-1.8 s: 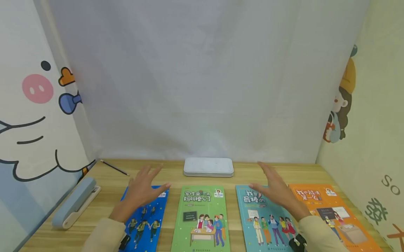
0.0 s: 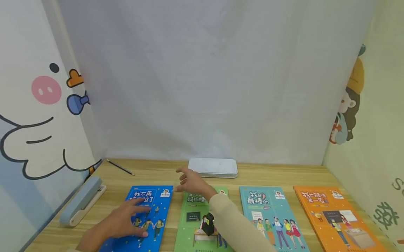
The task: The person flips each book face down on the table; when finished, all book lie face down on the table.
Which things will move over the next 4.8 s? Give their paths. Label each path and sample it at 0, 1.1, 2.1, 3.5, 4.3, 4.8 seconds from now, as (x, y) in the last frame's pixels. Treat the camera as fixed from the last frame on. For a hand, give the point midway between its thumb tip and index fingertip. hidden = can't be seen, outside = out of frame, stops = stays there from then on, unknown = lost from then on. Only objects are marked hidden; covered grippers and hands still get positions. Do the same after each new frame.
blue book: (143, 218) (143, 218) (143, 218) (143, 214) (148, 203) (152, 193)
left hand: (152, 215) (149, 222) (151, 223) (151, 222) (152, 211) (161, 211)
right hand: (174, 177) (164, 180) (161, 185) (162, 183) (169, 171) (176, 165)

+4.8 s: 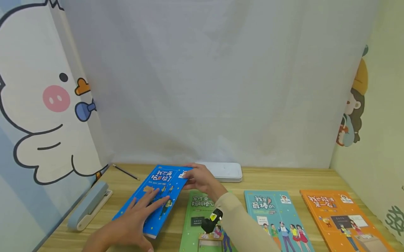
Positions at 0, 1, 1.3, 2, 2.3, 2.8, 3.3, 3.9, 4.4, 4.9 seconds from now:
blue book: (156, 197) (158, 188) (159, 187) (161, 183) (161, 183) (161, 179) (161, 177) (159, 175) (160, 175) (162, 178)
left hand: (165, 215) (163, 196) (160, 193) (158, 186) (153, 182) (150, 177) (146, 173) (140, 169) (141, 170) (147, 172)
right hand: (180, 169) (183, 167) (182, 167) (183, 163) (186, 155) (187, 153) (187, 156) (185, 159) (186, 162) (187, 165)

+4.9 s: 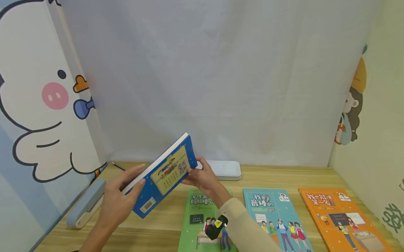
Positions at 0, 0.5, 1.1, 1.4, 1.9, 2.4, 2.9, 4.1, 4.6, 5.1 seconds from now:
blue book: (162, 176) (164, 181) (163, 185) (162, 184) (158, 188) (155, 198) (149, 208) (142, 215) stops
left hand: (146, 170) (150, 177) (146, 180) (144, 179) (137, 181) (137, 190) (134, 199) (128, 209) (125, 209) (126, 205)
right hand: (186, 163) (187, 166) (187, 165) (188, 163) (187, 165) (183, 172) (177, 179) (172, 187) (171, 188) (178, 182)

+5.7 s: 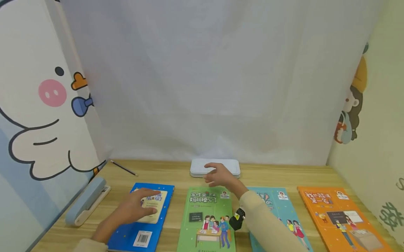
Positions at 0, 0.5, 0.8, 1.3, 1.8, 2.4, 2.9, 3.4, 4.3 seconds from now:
left hand: (159, 198) (186, 210) (194, 223) (197, 237) (198, 239) (199, 239) (198, 239) (199, 239) (201, 230)
right hand: (201, 170) (214, 172) (219, 174) (220, 179) (218, 181) (220, 180) (218, 184) (218, 185) (219, 177)

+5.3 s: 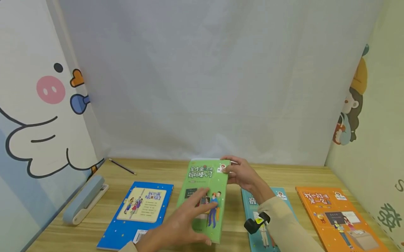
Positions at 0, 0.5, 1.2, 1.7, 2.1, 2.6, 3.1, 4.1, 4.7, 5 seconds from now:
green book: (201, 197) (199, 191) (202, 188) (207, 187) (209, 188) (203, 199) (203, 201) (202, 193) stops
left hand: (213, 215) (218, 213) (210, 201) (204, 195) (203, 195) (198, 190) (192, 187) (180, 178) (178, 175) unknown
right hand: (218, 162) (219, 157) (220, 159) (220, 159) (219, 161) (217, 159) (217, 158) (227, 163) (225, 168) (223, 170)

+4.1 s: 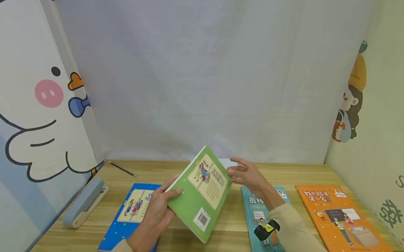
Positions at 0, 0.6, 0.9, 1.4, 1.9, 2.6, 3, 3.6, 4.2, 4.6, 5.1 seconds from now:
green book: (201, 193) (201, 190) (201, 190) (201, 191) (203, 193) (204, 200) (204, 204) (204, 209) (201, 215) (198, 218) (197, 218)
right hand: (226, 162) (225, 168) (223, 170) (223, 173) (226, 173) (226, 176) (225, 177) (222, 178) (217, 181) (215, 184) (215, 187)

